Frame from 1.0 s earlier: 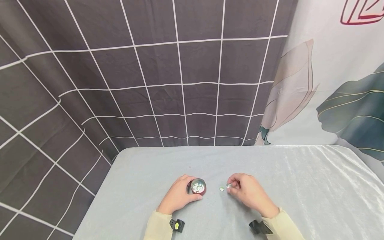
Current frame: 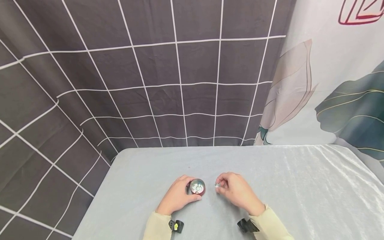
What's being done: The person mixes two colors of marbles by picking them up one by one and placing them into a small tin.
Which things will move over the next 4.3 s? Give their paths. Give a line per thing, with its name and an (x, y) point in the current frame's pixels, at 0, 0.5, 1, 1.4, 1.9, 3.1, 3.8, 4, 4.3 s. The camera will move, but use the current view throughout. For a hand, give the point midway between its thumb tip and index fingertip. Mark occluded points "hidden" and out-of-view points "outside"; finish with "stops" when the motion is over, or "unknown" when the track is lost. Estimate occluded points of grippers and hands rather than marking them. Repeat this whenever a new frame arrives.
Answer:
clear glass marble: (217, 186) (212, 186) (208, 187) (206, 186) (203, 186) (202, 186) hidden hidden hidden
right hand: (220, 188) (215, 188) (211, 190) (208, 189) (205, 190) (205, 190) (209, 185) (211, 184) (217, 183)

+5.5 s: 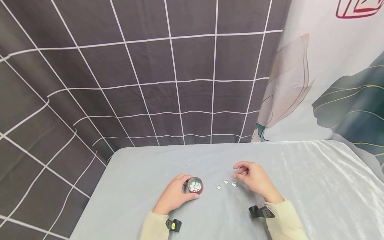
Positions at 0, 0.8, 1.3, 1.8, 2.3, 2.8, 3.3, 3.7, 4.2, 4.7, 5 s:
right hand: (237, 174) (244, 178) (245, 182) (246, 183) (246, 183) (246, 183) (246, 183) (245, 183) (245, 182) stops

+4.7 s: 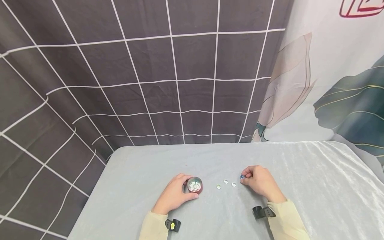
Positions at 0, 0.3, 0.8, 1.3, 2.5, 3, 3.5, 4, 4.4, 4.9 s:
blue glass marble: (242, 177) (242, 176) (241, 175) (239, 174) (228, 178) (225, 179) (220, 180) (213, 183) (210, 183) (205, 183)
right hand: (245, 180) (245, 179) (244, 179) (241, 178) (231, 181) (227, 183) (222, 184) (215, 187) (212, 187) (206, 186)

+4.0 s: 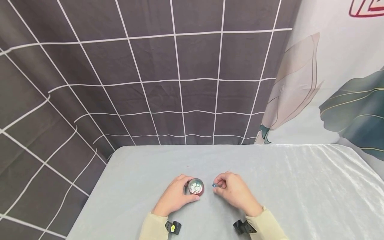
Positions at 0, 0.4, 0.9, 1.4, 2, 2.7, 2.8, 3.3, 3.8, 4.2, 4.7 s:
blue glass marble: (215, 185) (211, 185) (206, 185) (202, 185) (200, 185) stops
right hand: (217, 189) (213, 189) (208, 188) (204, 188) (203, 188) (203, 188) (203, 188) (206, 186) (213, 184) (218, 183) (223, 182)

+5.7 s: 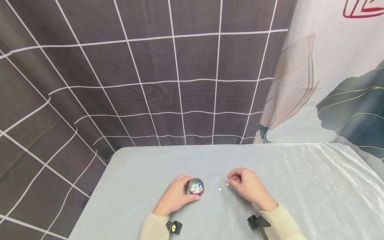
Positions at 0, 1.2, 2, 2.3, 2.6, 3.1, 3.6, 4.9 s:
right hand: (231, 180) (238, 186) (238, 188) stops

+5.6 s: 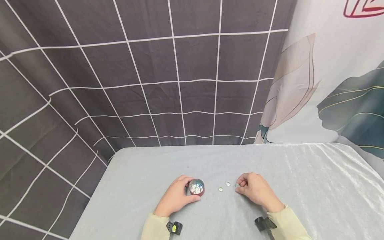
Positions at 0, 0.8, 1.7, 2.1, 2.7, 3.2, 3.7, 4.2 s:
clear glass marble: (237, 185) (235, 184) (229, 183) (226, 184) (221, 183) (216, 184) (211, 186) (206, 186)
right hand: (240, 189) (237, 188) (232, 187) (229, 187) (224, 187) (218, 188) (213, 189) (210, 189)

